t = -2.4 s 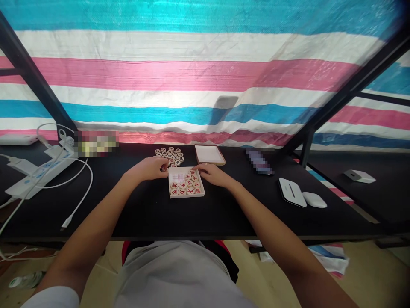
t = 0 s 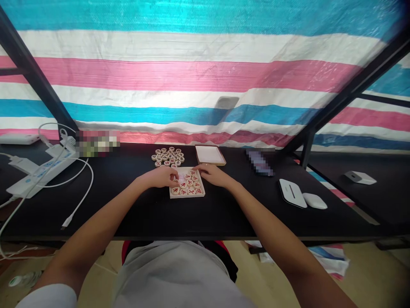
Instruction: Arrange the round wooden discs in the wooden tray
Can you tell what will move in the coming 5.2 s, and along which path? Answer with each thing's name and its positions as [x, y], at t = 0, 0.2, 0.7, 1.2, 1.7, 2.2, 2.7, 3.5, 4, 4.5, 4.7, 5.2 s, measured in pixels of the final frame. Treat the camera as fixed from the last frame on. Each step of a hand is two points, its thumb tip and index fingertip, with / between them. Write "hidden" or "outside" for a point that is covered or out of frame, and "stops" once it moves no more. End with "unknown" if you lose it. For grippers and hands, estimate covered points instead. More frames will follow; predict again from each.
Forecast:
round wooden disc with red character: [174, 182] [173, 174] [162, 168] [162, 166] [161, 164] hidden hidden hidden hidden hidden hidden hidden
round wooden disc with red character: [183, 185] [183, 185] [183, 185] [183, 185] [183, 185] [183, 185] [183, 185] [183, 185] [181, 182] [179, 182] [176, 181] [174, 181]
left hand: [180, 186]/[177, 182] [174, 179]/[176, 173] [163, 173]/[159, 174] [164, 168]/[162, 169] [181, 179]/[186, 179] [172, 165]/[170, 165] [167, 172]/[162, 173] [169, 169]/[171, 170] [185, 185]/[184, 183] [177, 185]/[182, 181] [178, 186]/[184, 186] [179, 187]/[183, 185]

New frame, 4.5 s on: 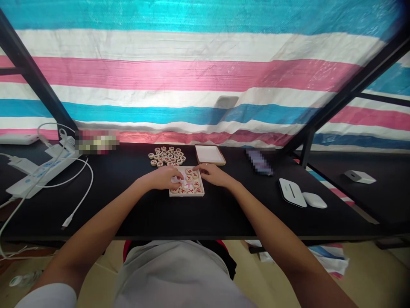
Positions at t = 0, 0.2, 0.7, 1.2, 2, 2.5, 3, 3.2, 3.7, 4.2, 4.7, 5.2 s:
round wooden disc with red character: [179, 181] [176, 181] [174, 180] [163, 170] [165, 167] [165, 166] hidden hidden hidden hidden hidden hidden
round wooden disc with red character: hidden hidden hidden [190, 183] [190, 183] [188, 182] [179, 178] [175, 175] [161, 170] [163, 167] hidden hidden
round wooden disc with red character: [174, 191] [174, 191] [174, 191] [174, 191] [174, 191] [174, 191] [174, 191] [174, 191] [174, 191] [174, 191] [174, 189] [172, 182]
left hand: [177, 185]/[182, 181] [178, 185]/[184, 185] [179, 187]/[183, 185] [165, 175]/[164, 174] [167, 170]/[165, 172] [188, 184]/[190, 181] [183, 181]/[181, 180] [181, 178]/[179, 177] [166, 175]/[160, 174] [165, 169]/[160, 173] [174, 191]/[175, 189] [179, 189]/[176, 183]

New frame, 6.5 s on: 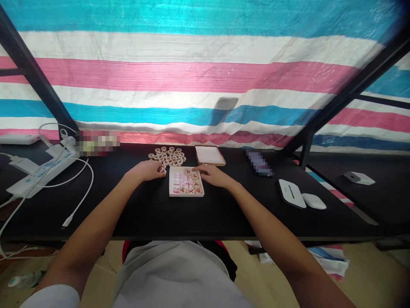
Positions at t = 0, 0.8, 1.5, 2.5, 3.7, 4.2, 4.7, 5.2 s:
round wooden disc with red character: [188, 173] [186, 173] [181, 176] [159, 170] [163, 172] [162, 172] hidden hidden
left hand: [166, 175]/[159, 173] [185, 180]/[189, 176] [182, 177]/[184, 177] [163, 178]/[160, 174] [170, 178]/[162, 182] [166, 176]/[165, 180] [177, 177]/[176, 180] [182, 192]/[187, 191]

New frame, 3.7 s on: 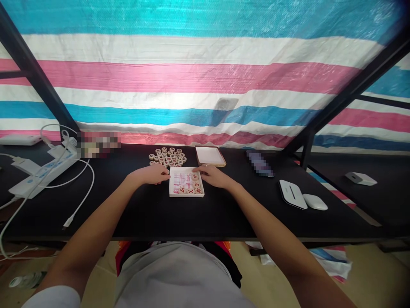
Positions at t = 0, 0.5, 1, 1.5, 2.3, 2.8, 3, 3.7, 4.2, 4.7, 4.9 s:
round wooden disc with red character: [183, 190] [183, 190] [183, 190] [183, 189] [182, 187] [176, 177] [172, 174] [164, 175] [165, 174] hidden hidden
left hand: [170, 178]/[162, 182] [167, 176]/[165, 180] [178, 178]/[176, 180] [182, 193]/[188, 192] [185, 194]/[191, 192] [180, 182]/[183, 178] [176, 180]/[177, 176] [164, 181]/[164, 177] [166, 177]/[165, 176] [179, 181]/[177, 183] [180, 180]/[178, 182]

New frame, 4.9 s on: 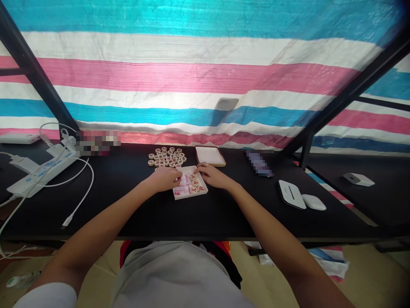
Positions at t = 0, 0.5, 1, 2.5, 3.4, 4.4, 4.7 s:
round wooden disc with red character: [195, 178] [193, 178] [190, 180] [187, 184] [157, 172] [154, 168] hidden
left hand: [180, 180]/[177, 182] [187, 180]/[191, 176] [189, 182]/[188, 182] [186, 189]/[187, 188] [159, 179]/[157, 173] [162, 177]/[152, 174] [165, 183]/[155, 183]

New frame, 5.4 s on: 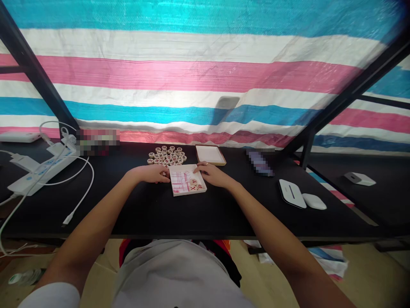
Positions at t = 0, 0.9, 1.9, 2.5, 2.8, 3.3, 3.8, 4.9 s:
round wooden disc with red character: [193, 182] [193, 182] [193, 182] [192, 182] [191, 182] [191, 182] [188, 179] [164, 169]
left hand: [170, 182]/[167, 182] [166, 176]/[167, 174] [188, 186]/[189, 186] [189, 187]/[193, 186] [189, 187]/[190, 189] [190, 185]/[194, 184] [193, 184]/[195, 182] [169, 176]/[165, 173]

